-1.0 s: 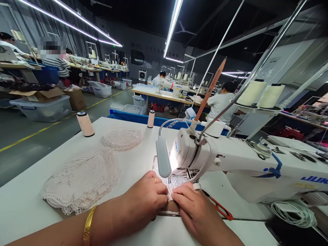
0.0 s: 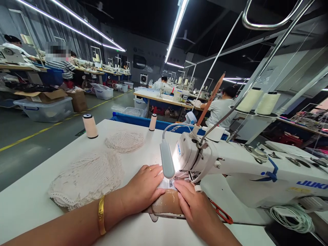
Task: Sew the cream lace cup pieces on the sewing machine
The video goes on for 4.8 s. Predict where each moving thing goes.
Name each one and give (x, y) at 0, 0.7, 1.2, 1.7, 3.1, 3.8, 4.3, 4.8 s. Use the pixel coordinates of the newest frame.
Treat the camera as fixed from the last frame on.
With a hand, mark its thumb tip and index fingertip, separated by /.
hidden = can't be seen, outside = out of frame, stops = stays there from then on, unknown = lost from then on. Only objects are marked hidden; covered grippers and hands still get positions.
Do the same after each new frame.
cream lace cup piece: (167, 182) (147, 214) (157, 221) (168, 224) (175, 227) (184, 233) (179, 224) (179, 212)
left hand: (163, 189)/(164, 182) (145, 183)/(145, 181) (156, 193)/(153, 192) (164, 192)/(163, 202) (169, 195)/(174, 202) (169, 193)/(170, 200) (169, 192)/(167, 205) (167, 190)/(167, 202)
right hand: (183, 193)/(172, 184) (169, 219)/(162, 224) (173, 213)/(170, 209) (174, 205)/(173, 195) (182, 203)/(178, 205) (176, 193)/(177, 197) (179, 200)/(172, 203) (180, 194)/(171, 193)

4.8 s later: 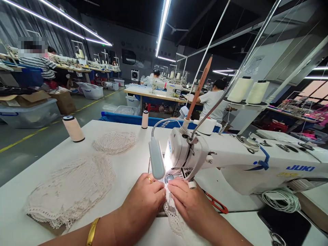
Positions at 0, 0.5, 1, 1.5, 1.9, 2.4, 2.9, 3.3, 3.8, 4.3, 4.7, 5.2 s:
cream lace cup piece: (174, 210) (173, 206) (173, 200) (174, 190) (173, 188) (170, 189) (171, 186) (170, 186) (169, 187) (165, 185) (156, 177) (162, 193)
left hand: (162, 190)/(162, 201) (162, 189)/(162, 200) (164, 188)/(168, 194) (163, 190)/(165, 194) (163, 186)/(165, 193) (161, 198)/(159, 210) (158, 202)/(161, 205) (159, 194)/(161, 200) (160, 182)/(161, 187) (160, 185)/(159, 179) (158, 186)/(156, 193) (159, 189)/(155, 201)
right hand: (175, 191)/(166, 191) (178, 190)/(168, 189) (169, 212)/(168, 198) (177, 185)/(174, 192) (177, 186)/(176, 195) (174, 208)/(171, 211) (173, 203)/(167, 203) (173, 200)/(167, 199) (173, 197)/(165, 187) (175, 196)/(168, 184) (174, 197)/(165, 188) (179, 196)/(171, 202)

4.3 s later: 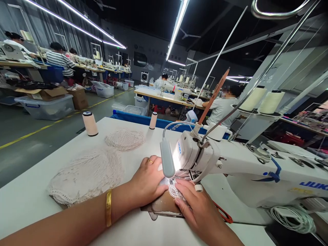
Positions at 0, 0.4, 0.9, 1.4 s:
cream lace cup piece: (171, 185) (163, 176) (168, 192) (170, 191)
left hand: (166, 184)/(164, 178) (164, 185)/(162, 191) (164, 188)/(160, 198) (166, 195)/(163, 203)
right hand: (180, 197)/(174, 184) (178, 197)/(170, 187) (184, 197)/(176, 202) (185, 197)/(176, 200)

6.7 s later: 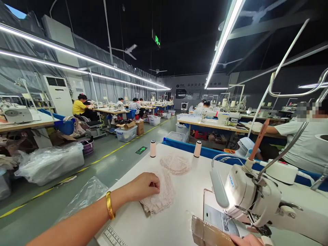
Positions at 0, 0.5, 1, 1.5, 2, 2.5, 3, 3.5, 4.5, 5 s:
cream lace cup piece: (158, 191) outside outside outside outside outside outside outside outside outside
left hand: (158, 193)/(156, 194) (221, 222)/(211, 223) (238, 245)/(224, 240) (236, 240)/outside (237, 244)/(226, 241) outside/(236, 245) (234, 239)/(226, 241) (233, 236)/(231, 239) (226, 227)/(227, 243) (221, 229)/(223, 238)

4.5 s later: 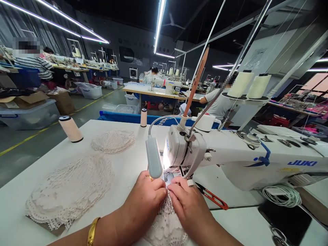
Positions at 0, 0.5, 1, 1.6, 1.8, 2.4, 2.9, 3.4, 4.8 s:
cream lace cup piece: (166, 219) (167, 212) (166, 209) (168, 189) (167, 185) (168, 185) (167, 193) (169, 185) (169, 183)
left hand: (163, 188)/(163, 201) (160, 190)/(161, 196) (160, 190)/(162, 195) (161, 199)/(161, 208) (161, 190)/(162, 193) (169, 197)/(162, 199) (169, 211)/(166, 222) (163, 196)/(162, 206) (158, 196)/(159, 204)
right hand: (175, 190)/(168, 191) (177, 187)/(170, 192) (177, 186)/(171, 191) (176, 202)/(173, 208) (176, 188)/(172, 194) (177, 184)/(173, 194) (171, 215)/(179, 221) (173, 196)/(179, 207) (180, 197)/(168, 199)

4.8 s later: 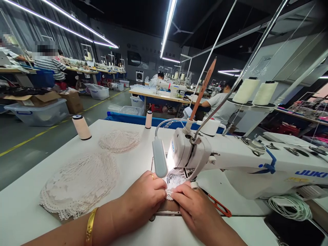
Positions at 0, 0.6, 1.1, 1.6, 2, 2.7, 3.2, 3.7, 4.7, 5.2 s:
cream lace cup piece: (172, 184) (170, 182) (166, 179) (162, 208) (168, 206) (172, 196) (170, 187) (170, 181) (137, 208) (144, 216)
left hand: (161, 196)/(162, 204) (160, 186)/(159, 197) (162, 183)/(159, 189) (161, 190)/(156, 196) (164, 198)/(159, 208) (164, 195)/(164, 205) (161, 202)/(161, 214) (161, 189)/(162, 198) (154, 179)/(152, 185) (146, 198)/(147, 195)
right hand: (183, 199)/(171, 200) (184, 197)/(171, 196) (181, 192)/(169, 185) (175, 202)/(165, 202) (183, 204)/(171, 205) (186, 197)/(172, 196) (182, 205)/(171, 208) (185, 196)/(171, 193) (167, 206)/(155, 196) (162, 218)/(155, 224)

